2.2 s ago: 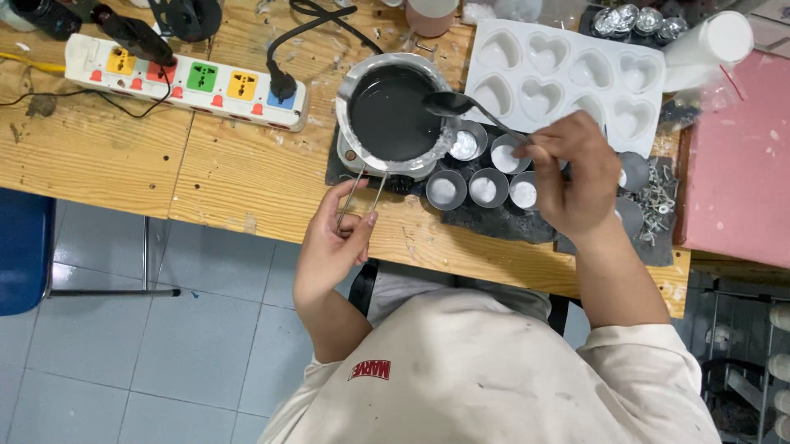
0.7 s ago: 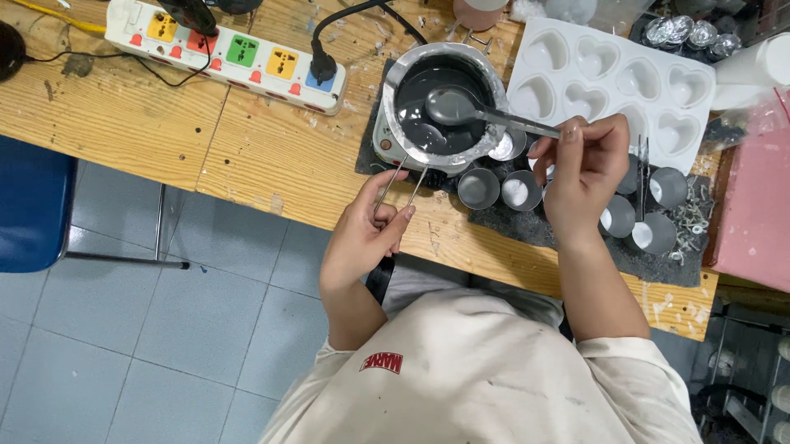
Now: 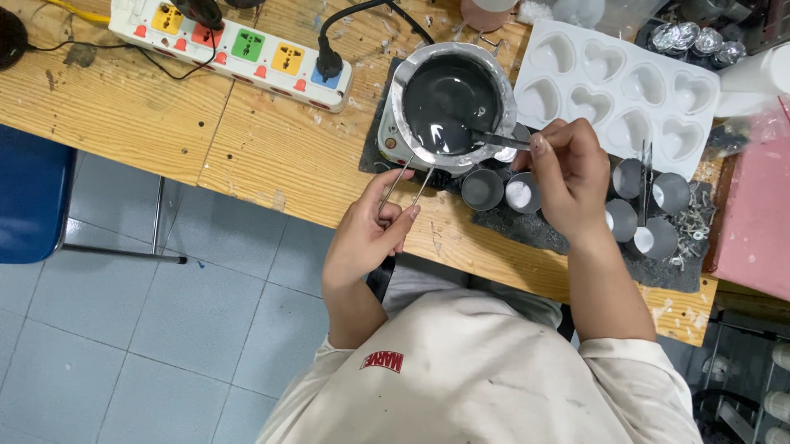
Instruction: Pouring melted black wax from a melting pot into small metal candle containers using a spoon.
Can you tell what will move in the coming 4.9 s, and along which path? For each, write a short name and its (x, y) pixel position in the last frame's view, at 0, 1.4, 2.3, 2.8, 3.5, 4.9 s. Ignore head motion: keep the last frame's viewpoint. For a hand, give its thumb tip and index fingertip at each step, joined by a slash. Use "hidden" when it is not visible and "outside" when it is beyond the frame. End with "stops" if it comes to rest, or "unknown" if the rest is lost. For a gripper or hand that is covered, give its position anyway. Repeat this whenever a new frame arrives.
metal spoon: (491, 139) (477, 126) (500, 135) (481, 134) (498, 132) (484, 137)
right hand: (536, 141)/(543, 156) (538, 119)/(544, 132) (541, 138)/(547, 151) (554, 124)/(560, 139) (528, 145)/(540, 150) (532, 133)/(542, 146)

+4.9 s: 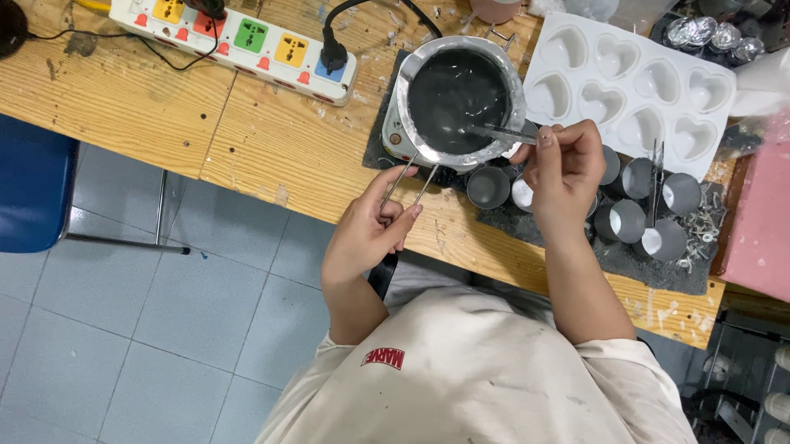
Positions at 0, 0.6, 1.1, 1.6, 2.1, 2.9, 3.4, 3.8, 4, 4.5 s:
metal spoon: (494, 133) (503, 111) (493, 137) (493, 132) (508, 119) (496, 114) (510, 105) (486, 132) (485, 130) (492, 122)
left hand: (419, 212)/(413, 170) (419, 212)/(414, 169) (418, 213)/(413, 169) (415, 211)/(411, 170) (391, 182)/(388, 153) (361, 104)/(346, 130) (358, 111)/(343, 133) (363, 116)/(347, 137) (363, 118)/(349, 137) (363, 120)/(350, 143)
right hand: (544, 131)/(553, 144) (569, 128)/(578, 142) (542, 140)/(550, 158) (573, 123)/(576, 141) (557, 131)/(563, 143) (536, 104)/(516, 109) (538, 125)/(537, 122) (548, 120)/(530, 124) (551, 118)/(530, 122) (570, 122)/(547, 122)

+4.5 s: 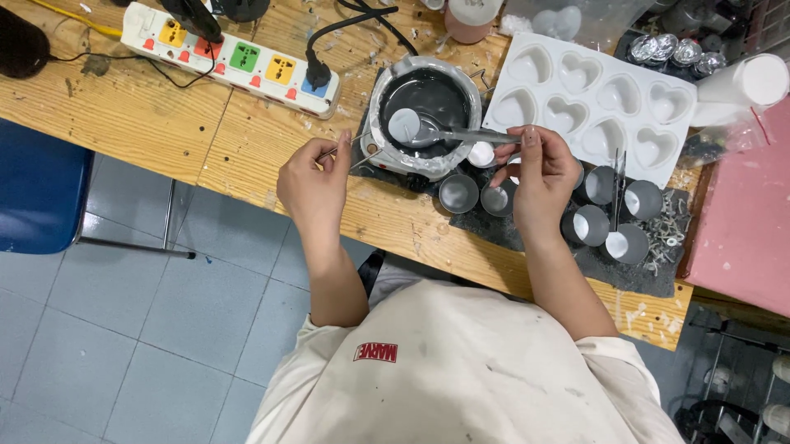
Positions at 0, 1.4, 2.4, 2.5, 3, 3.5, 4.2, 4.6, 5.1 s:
metal spoon: (464, 134) (445, 132) (458, 120) (453, 112) (444, 143) (422, 138) (436, 144) (431, 124) (446, 117)
metal melting pot with wire handle: (425, 113) (425, 106) (412, 107) (414, 106) (404, 104) (410, 105) (412, 105) (418, 104) (419, 102)
left hand: (349, 135)/(339, 156) (365, 161)/(359, 174) (419, 196)/(430, 217) (427, 196)/(433, 218) (431, 194)/(430, 217) stops
right hand: (532, 133)/(514, 133) (468, 152)/(467, 142) (476, 145)/(480, 135) (468, 142)/(471, 129) (461, 173)/(464, 159) (444, 171)/(441, 158) (449, 169)/(452, 156) (439, 162)/(441, 145) (456, 155)/(457, 137)

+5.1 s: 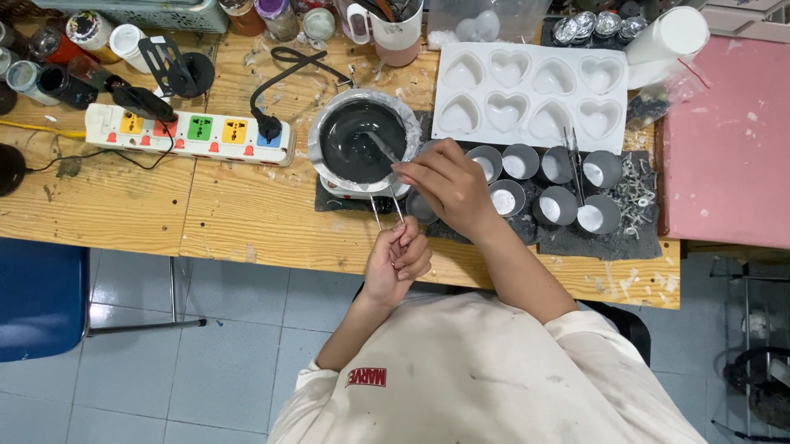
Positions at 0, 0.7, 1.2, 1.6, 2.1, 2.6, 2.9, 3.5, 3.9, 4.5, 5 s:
metal spoon: (385, 149) (382, 160) (384, 149) (401, 152) (393, 164) (385, 146) (392, 166) (407, 148) (401, 139) (406, 144) (407, 145)
right hand: (405, 181)/(398, 165) (407, 190)/(401, 175) (413, 189)/(403, 172) (421, 177)/(422, 165) (417, 181)/(417, 172) (409, 176)/(404, 162) (421, 189)/(418, 178) (436, 136)/(425, 140) (455, 122)/(440, 127) (423, 133)/(418, 137) (449, 116)/(438, 128)

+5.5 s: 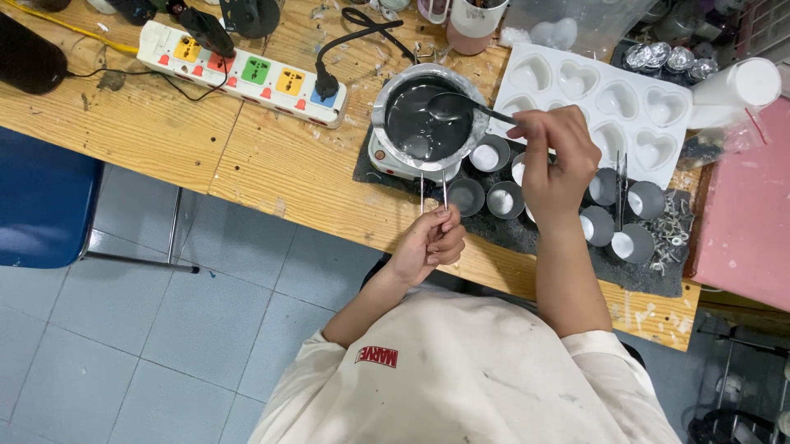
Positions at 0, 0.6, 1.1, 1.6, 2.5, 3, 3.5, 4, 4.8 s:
metal spoon: (488, 112) (463, 132) (486, 112) (460, 130) (477, 123) (469, 140) (473, 132) (479, 126) (476, 144)
right hand: (530, 114)/(518, 118) (511, 121)/(494, 126) (515, 126)/(511, 123) (512, 123)/(497, 123) (499, 137)/(495, 135) (527, 124)/(510, 132) (544, 117)/(525, 124) (501, 139)/(498, 138) (542, 132)/(523, 138)

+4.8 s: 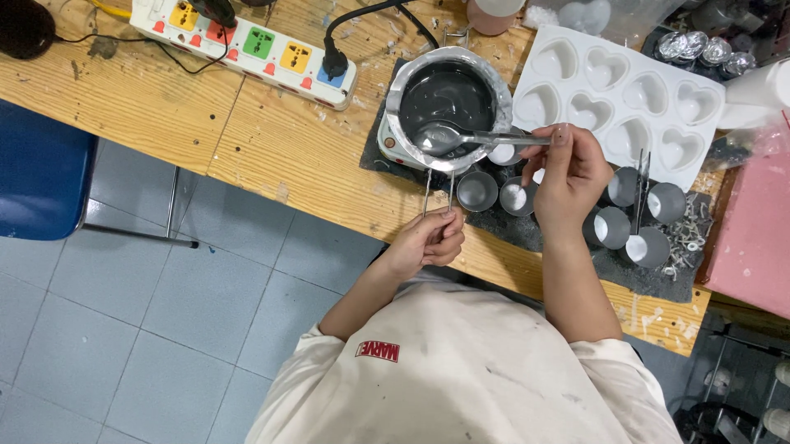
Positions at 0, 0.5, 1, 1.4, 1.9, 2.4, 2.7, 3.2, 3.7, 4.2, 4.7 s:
metal spoon: (489, 138) (498, 122) (481, 133) (503, 120) (490, 138) (487, 140) (493, 143) (492, 154) (495, 157) (499, 153) (497, 137)
right hand: (562, 130)/(541, 134) (525, 129)/(517, 126) (539, 123)/(520, 129) (562, 123)/(546, 123) (534, 132)/(522, 139) (562, 129)/(538, 138) (569, 138)/(545, 145) (558, 167)/(541, 165) (557, 177)/(540, 173) (571, 166)/(549, 163) (578, 119)/(553, 129)

